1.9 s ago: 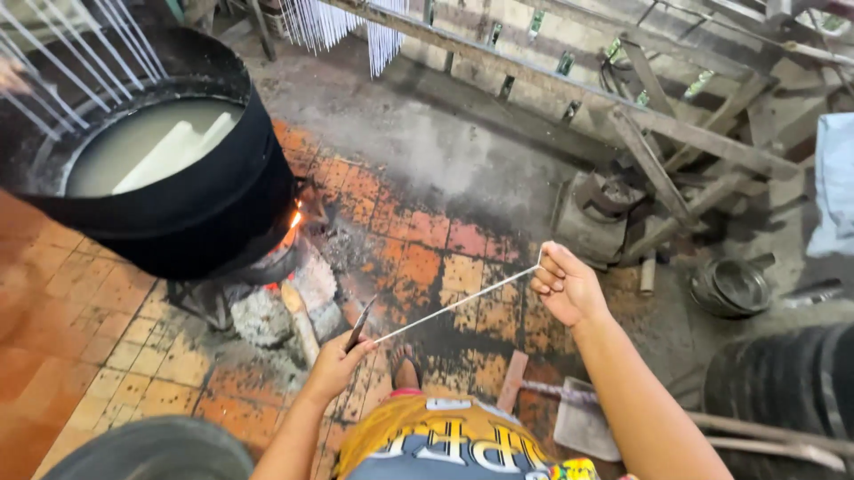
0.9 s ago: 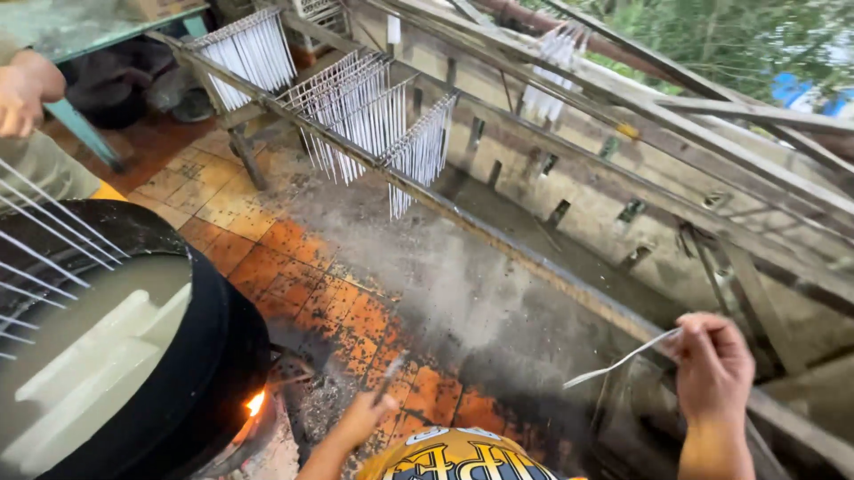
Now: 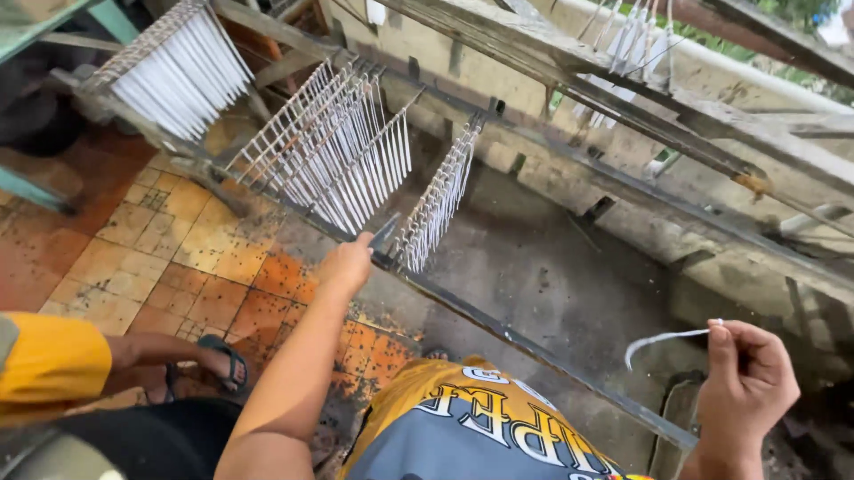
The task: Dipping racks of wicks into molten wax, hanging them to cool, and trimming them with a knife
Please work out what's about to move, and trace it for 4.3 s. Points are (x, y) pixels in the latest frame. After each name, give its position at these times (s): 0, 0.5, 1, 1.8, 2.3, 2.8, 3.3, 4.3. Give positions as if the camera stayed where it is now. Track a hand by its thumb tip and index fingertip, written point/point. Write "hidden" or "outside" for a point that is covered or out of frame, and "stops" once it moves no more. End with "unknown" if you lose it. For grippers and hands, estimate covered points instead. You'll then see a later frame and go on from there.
knife with dark handle: (375, 241) (376, 232) (391, 213) (408, 185) (417, 172) (429, 157) (431, 155) (452, 163)
single white wick: (667, 336) (606, 277) (614, 278) (619, 285) (618, 284) (624, 287) (622, 286) (572, 258)
left hand: (367, 249)/(370, 243) (370, 241)/(372, 237) (385, 224)/(385, 221) (388, 192)/(400, 190) (396, 180)/(406, 179) (405, 165)/(418, 164) (405, 163)/(419, 163) (456, 184)/(453, 171)
right hand: (726, 326)/(728, 330) (673, 269)/(677, 274) (672, 275)/(675, 280) (671, 282)/(673, 288) (672, 286)/(675, 289) (678, 289)/(680, 292) (676, 289)/(678, 291) (589, 260)/(587, 255)

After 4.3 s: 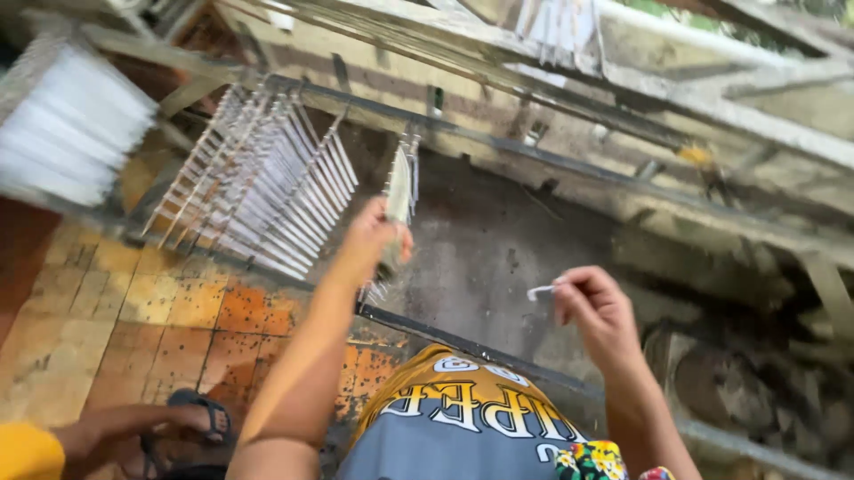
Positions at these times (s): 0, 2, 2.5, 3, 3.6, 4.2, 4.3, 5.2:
knife with dark handle: (396, 207) outside outside outside outside outside outside outside
single white wick: (542, 289) hidden outside outside outside outside outside hidden
left hand: (406, 230)/(400, 214) outside outside outside outside outside outside outside

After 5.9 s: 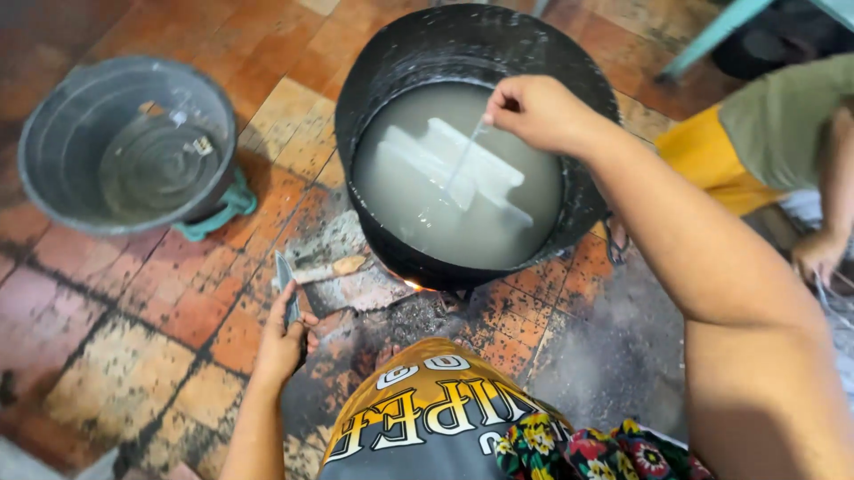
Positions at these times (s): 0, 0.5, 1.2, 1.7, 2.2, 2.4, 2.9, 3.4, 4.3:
knife with dark handle: (290, 299) (309, 261) (355, 247) (369, 249) (370, 247) (369, 247) (384, 258) (506, 338) (767, 450)
single white wick: (464, 155) (483, 173) (506, 208) (523, 211) (515, 197) (517, 197) (693, 335) outside outside
left hand: (301, 320)/(289, 284) (312, 290)/(316, 254) (351, 279)/(366, 248) (369, 282)/(385, 255) (372, 280)/(387, 254) (372, 282)/(379, 248) (395, 277)/(390, 262) (510, 359)/(511, 337) (743, 465)/(743, 460)
right hand: (485, 119)/(493, 124) (505, 127)/(514, 132) (537, 157)/(545, 170) (553, 153)/(561, 167) (560, 152)/(556, 157) (561, 151)/(555, 154) (769, 309)/(766, 313) outside outside

